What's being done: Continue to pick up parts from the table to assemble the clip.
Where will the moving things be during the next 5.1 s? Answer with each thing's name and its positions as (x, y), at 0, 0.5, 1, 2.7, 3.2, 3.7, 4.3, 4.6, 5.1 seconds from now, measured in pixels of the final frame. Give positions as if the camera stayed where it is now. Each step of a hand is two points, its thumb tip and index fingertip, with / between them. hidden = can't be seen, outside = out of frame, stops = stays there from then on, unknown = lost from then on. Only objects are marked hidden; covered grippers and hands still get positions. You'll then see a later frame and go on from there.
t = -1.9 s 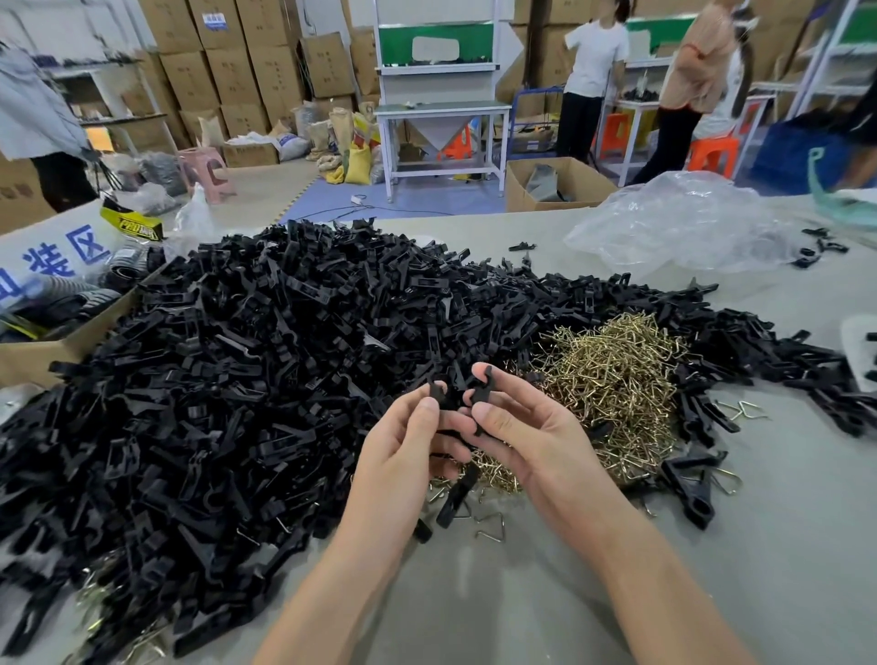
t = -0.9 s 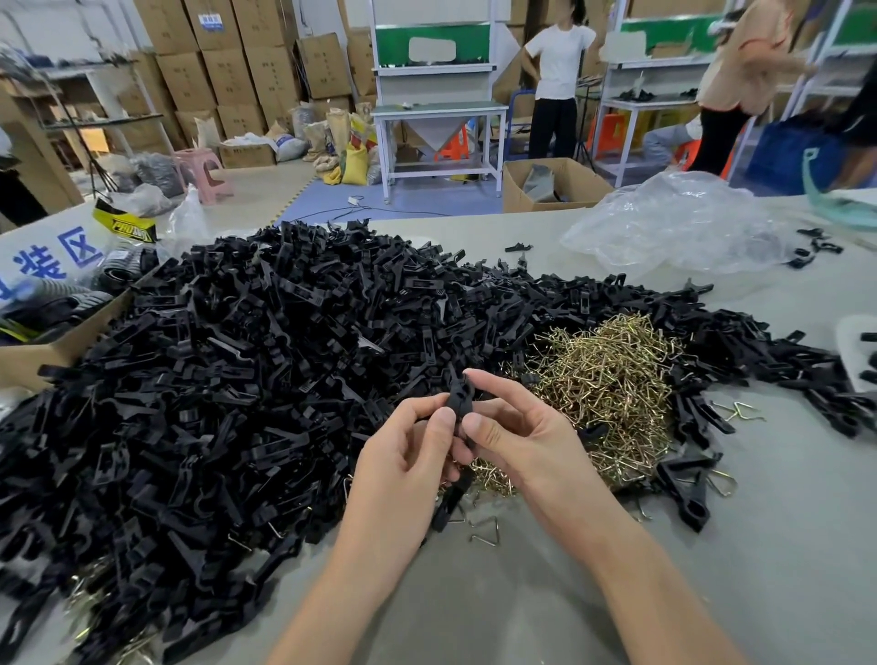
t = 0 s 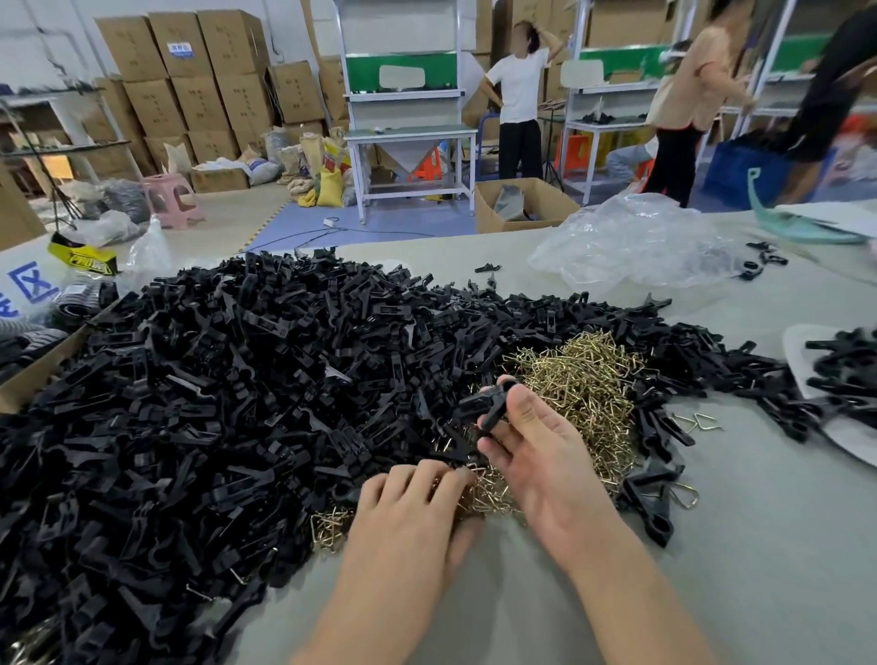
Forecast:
black plastic clip: (492, 403) (498, 402) (477, 414) (480, 452) (470, 454) (469, 449) (448, 440) (576, 464) hidden
brass wire spring: hidden (459, 474) (410, 441) (443, 449) hidden hidden hidden hidden hidden
left hand: (483, 534)/(471, 494) (456, 481)/(453, 483) (388, 429)/(408, 424) (475, 484)/(475, 458) (459, 480)/(459, 477) (465, 467)/(455, 459) (459, 467)/(447, 449) (580, 502)/(557, 471) outside/(876, 298)
right hand: (505, 392)/(488, 389) (516, 389)/(493, 388) (489, 397)/(464, 395) (465, 418)/(464, 431) (460, 423)/(457, 438) (476, 418)/(454, 423) (441, 441)/(437, 413) (578, 468)/(575, 423) outside

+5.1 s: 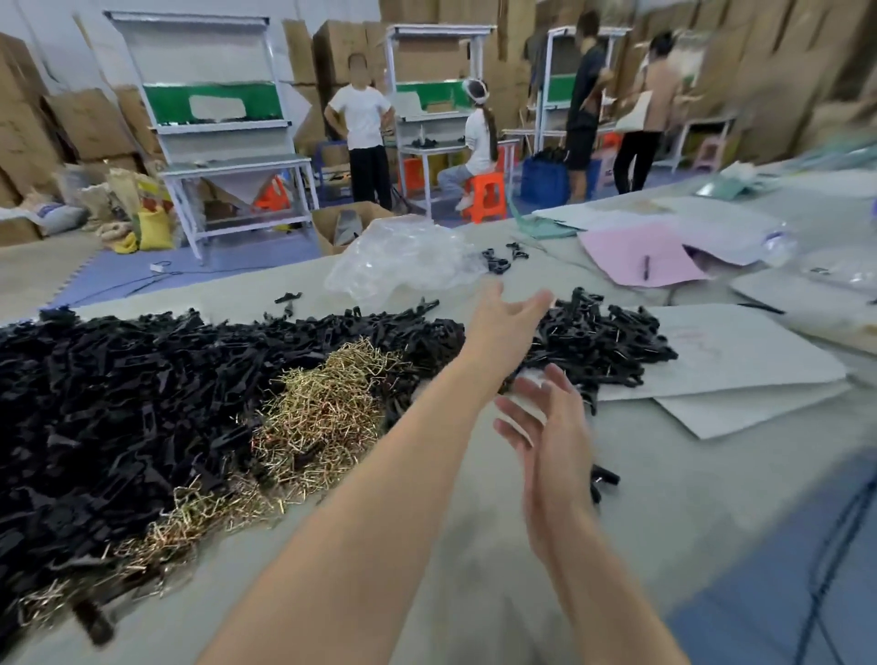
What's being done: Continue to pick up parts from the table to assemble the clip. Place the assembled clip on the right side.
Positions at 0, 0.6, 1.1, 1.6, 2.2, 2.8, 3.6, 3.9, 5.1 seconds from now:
black plastic clip: hidden hidden (172, 468) (167, 466) (142, 464) (192, 441) (139, 480) (120, 472) (119, 490)
black plastic clip half: hidden hidden hidden hidden hidden (96, 508) (76, 481) (100, 485) hidden
left hand: (550, 287)/(499, 279) (74, 549)/(86, 518) (87, 520)/(71, 494) (7, 508)/(12, 478) (89, 495)/(81, 466) (104, 515)/(105, 490) (64, 497)/(69, 469) (80, 496)/(97, 473) (92, 499)/(105, 490)
right hand: (545, 384)/(542, 362) (207, 491)/(184, 456) (185, 471)/(161, 448) (187, 461)/(153, 436) (125, 475)/(114, 465) (191, 436)/(177, 426) (157, 486)/(112, 462) (122, 486)/(122, 448) (116, 513)/(133, 470)

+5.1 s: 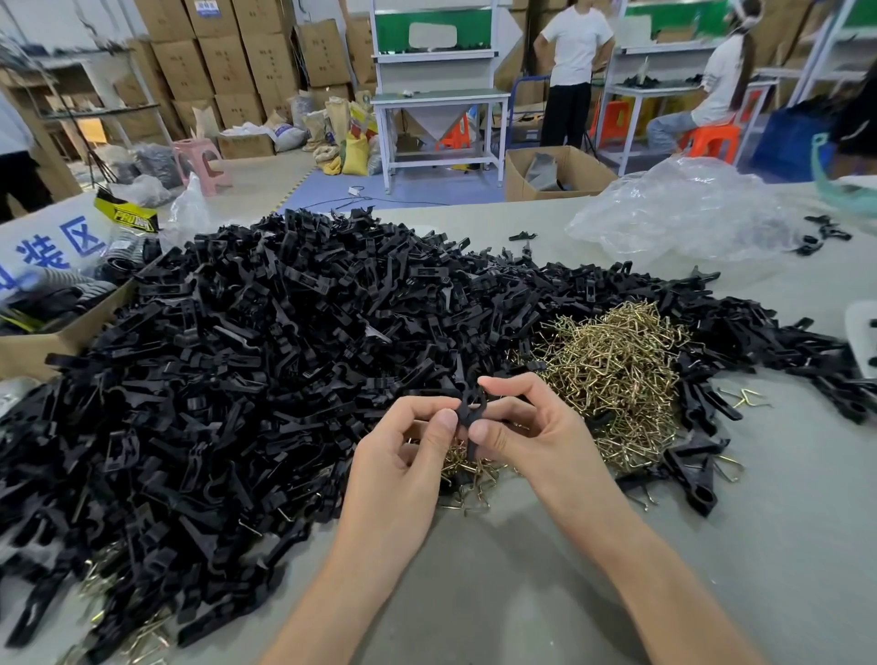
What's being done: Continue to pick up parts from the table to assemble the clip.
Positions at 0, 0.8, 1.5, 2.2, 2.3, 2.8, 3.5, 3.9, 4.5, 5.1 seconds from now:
black plastic clip: (470, 410) (521, 380) (529, 379) (494, 405) (495, 404) (493, 404) (470, 407) (465, 408) (481, 399) (525, 443)
brass wire spring: hidden hidden hidden hidden hidden (406, 431) (443, 416) (453, 417) (463, 415) hidden
left hand: (448, 411)/(463, 406) (437, 425)/(452, 393) (458, 431)/(468, 431) (401, 467)/(428, 415) (405, 446)/(427, 401) (398, 417)/(428, 393) (427, 412)/(416, 387) (441, 418)/(425, 397) (460, 425)/(464, 390) (509, 457)/(536, 445)
right hand: (471, 434)/(474, 392) (536, 381)/(524, 363) (542, 372)/(526, 365) (499, 392)/(489, 384) (496, 390)/(491, 383) (499, 396)/(489, 387) (485, 411)/(477, 388) (478, 412)/(472, 390) (489, 401)/(475, 368) (528, 398)/(522, 425)

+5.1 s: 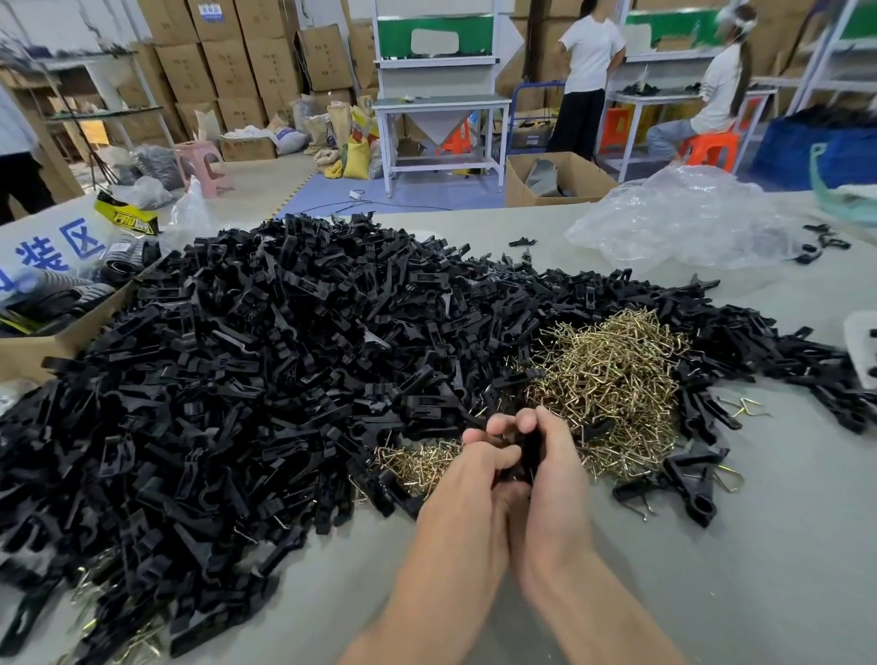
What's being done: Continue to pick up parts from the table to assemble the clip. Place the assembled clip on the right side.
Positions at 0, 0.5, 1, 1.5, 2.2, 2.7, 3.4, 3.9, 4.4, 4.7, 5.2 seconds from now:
black plastic clip: (525, 452) (523, 454) (462, 419) (482, 427) outside hidden hidden hidden hidden hidden hidden
black plastic clip: hidden hidden hidden hidden hidden hidden hidden (466, 405) (482, 385) (518, 361) (610, 362)
black plastic clip half: hidden hidden hidden hidden hidden hidden hidden (378, 405) (402, 404) (433, 404) (593, 287)
left hand: (508, 467)/(535, 455) (501, 466)/(527, 466) (458, 421)/(466, 419) (481, 458)/(464, 424) outside (585, 451)/(593, 410) (398, 426)/(383, 401) (389, 409)/(383, 387) (414, 416)/(408, 386) (455, 416)/(449, 392) (601, 288)/(582, 283)
right hand: (528, 406)/(521, 435) (529, 423)/(523, 439) (483, 413)/(462, 381) (538, 410)/(543, 424) outside (695, 446)/(706, 421) (453, 418)/(442, 391) (468, 405)/(453, 386) (490, 402)/(474, 370) (521, 373)/(512, 351) (612, 365)/(605, 349)

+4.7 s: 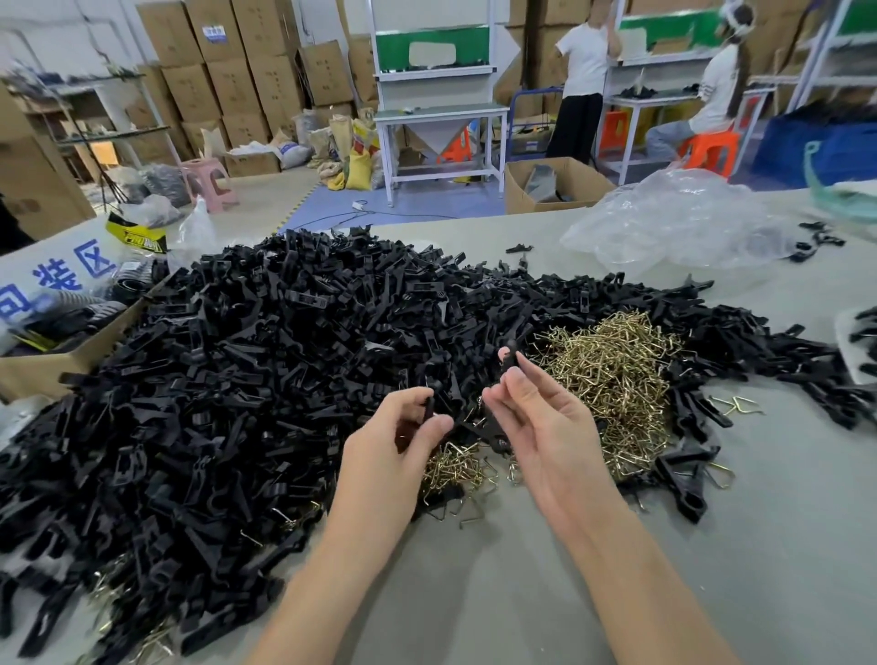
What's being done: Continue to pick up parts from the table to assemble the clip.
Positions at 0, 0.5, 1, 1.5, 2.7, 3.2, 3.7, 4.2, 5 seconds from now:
black plastic clip: (508, 365) (597, 363) (562, 367) (502, 387) (458, 417) (447, 419) (443, 416) (459, 420) (464, 429)
black plastic clip half: (428, 407) (583, 291) hidden hidden hidden hidden hidden hidden hidden
black plastic clip half: hidden hidden hidden (416, 349) (404, 407) (427, 411) hidden hidden hidden
left hand: (450, 418)/(443, 396) (590, 292)/(572, 288) (466, 272)/(472, 264) (421, 351)/(417, 332) (395, 423)/(416, 383) (422, 418)/(423, 378) (423, 422)/(434, 398) (415, 416)/(425, 403) (406, 415)/(415, 419)
right hand: (511, 376)/(502, 355) (599, 366)/(592, 351) (564, 371)/(556, 355) (506, 382)/(492, 372) (458, 415)/(442, 408) (449, 419)/(435, 398) (444, 426)/(445, 391) (472, 406)/(451, 396) (469, 411)/(449, 408)

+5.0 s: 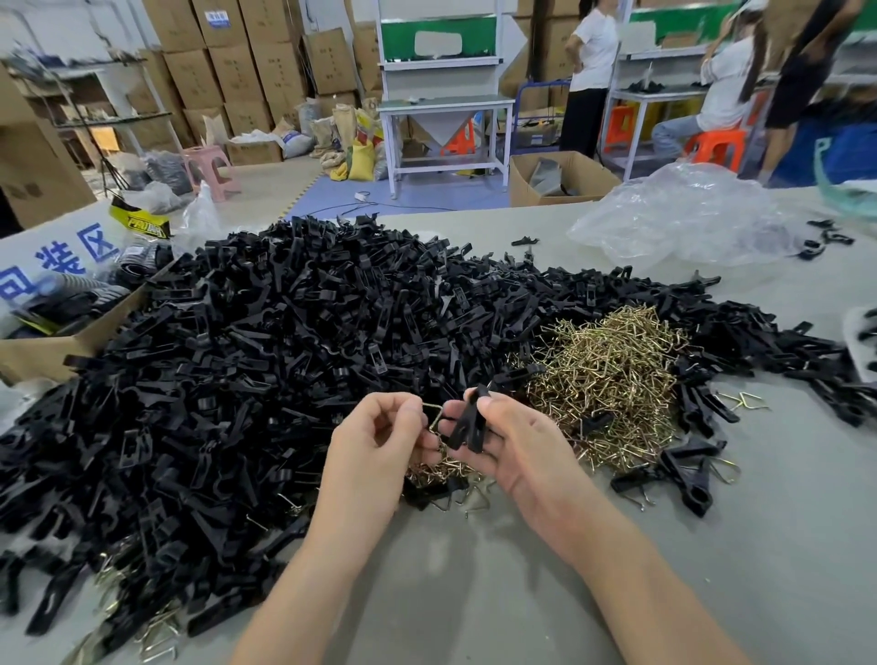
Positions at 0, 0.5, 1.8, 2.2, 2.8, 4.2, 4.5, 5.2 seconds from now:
black plastic clip: (470, 420) (488, 398) (512, 426) (514, 435) (516, 438) outside hidden hidden
left hand: (413, 404)/(422, 409) (425, 407)/(435, 402) (504, 452)/(491, 430) unknown
right hand: (475, 401)/(456, 398) (501, 395)/(484, 365) (515, 387)/(502, 396) (510, 401)/(507, 410) (515, 403)/(516, 415) outside (865, 424)/(864, 389) (446, 420)/(436, 394)

